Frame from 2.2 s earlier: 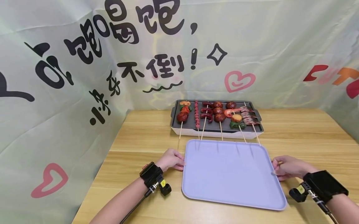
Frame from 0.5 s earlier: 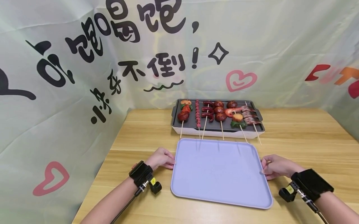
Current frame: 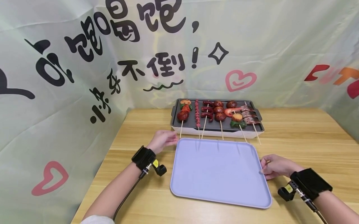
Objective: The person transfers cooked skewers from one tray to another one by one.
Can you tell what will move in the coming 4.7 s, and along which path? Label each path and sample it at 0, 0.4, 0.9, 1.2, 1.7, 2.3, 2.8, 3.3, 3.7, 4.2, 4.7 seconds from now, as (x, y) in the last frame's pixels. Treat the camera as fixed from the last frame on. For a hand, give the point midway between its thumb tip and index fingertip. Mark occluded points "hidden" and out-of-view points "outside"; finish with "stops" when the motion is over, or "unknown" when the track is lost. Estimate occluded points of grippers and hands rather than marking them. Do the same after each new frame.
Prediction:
mixed vegetable skewer: (184, 113) (184, 113) (184, 113) (184, 113) (184, 113) (183, 115) (182, 123) (180, 135) (183, 149) (184, 156) (183, 159)
left hand: (179, 135) (185, 129) (187, 130) (187, 130) (187, 130) (185, 136) (185, 149) (185, 165) (187, 180) (188, 187) (187, 189)

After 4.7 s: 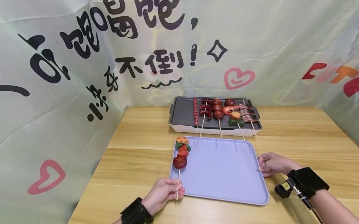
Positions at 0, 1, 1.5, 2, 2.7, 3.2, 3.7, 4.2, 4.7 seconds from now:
left hand: (186, 186) (183, 191) (178, 189) (179, 189) (183, 146) (191, 130) (202, 129) stops

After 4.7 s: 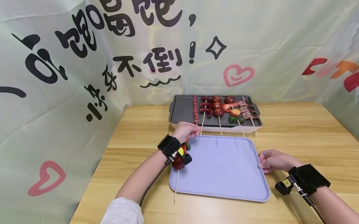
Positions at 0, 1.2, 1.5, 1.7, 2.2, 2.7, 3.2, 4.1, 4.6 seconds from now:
thin skewer of small red meat pieces: (196, 112) (191, 131) (192, 138) (193, 144) (194, 157) (192, 161) stops
left hand: (203, 128) (197, 157) (197, 168) (198, 174) (198, 187) (198, 189) stops

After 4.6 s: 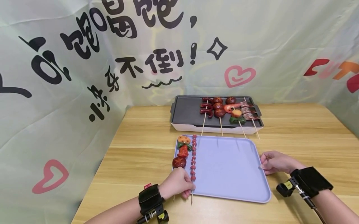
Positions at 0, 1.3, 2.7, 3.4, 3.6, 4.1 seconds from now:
dark red octopus tentacle skewer: (206, 107) (206, 107) (206, 107) (209, 110) (210, 114) (208, 127)
left hand: (196, 191) (204, 125) (211, 129) (212, 139) (213, 144) (213, 162)

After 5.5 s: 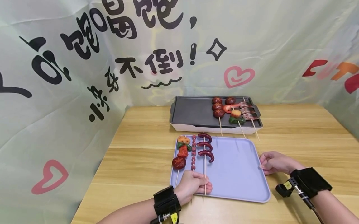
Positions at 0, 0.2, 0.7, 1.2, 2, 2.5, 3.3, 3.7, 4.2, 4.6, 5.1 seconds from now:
left hand: (213, 182) (212, 183) (209, 187) (206, 187) (206, 180) (185, 144) (178, 156) stops

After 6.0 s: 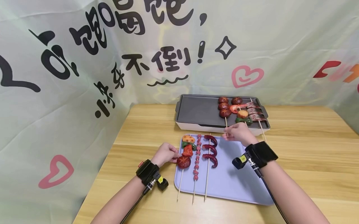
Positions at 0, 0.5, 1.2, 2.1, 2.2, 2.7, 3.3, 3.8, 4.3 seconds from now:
three-mushroom skewer: (224, 107) (224, 107) (226, 100) (235, 113) (235, 116) (234, 130) (231, 142) (227, 151) (225, 151)
right hand: (228, 131) (228, 131) (234, 126) (242, 149) (242, 153) (241, 171) (236, 186) (233, 194) (230, 193)

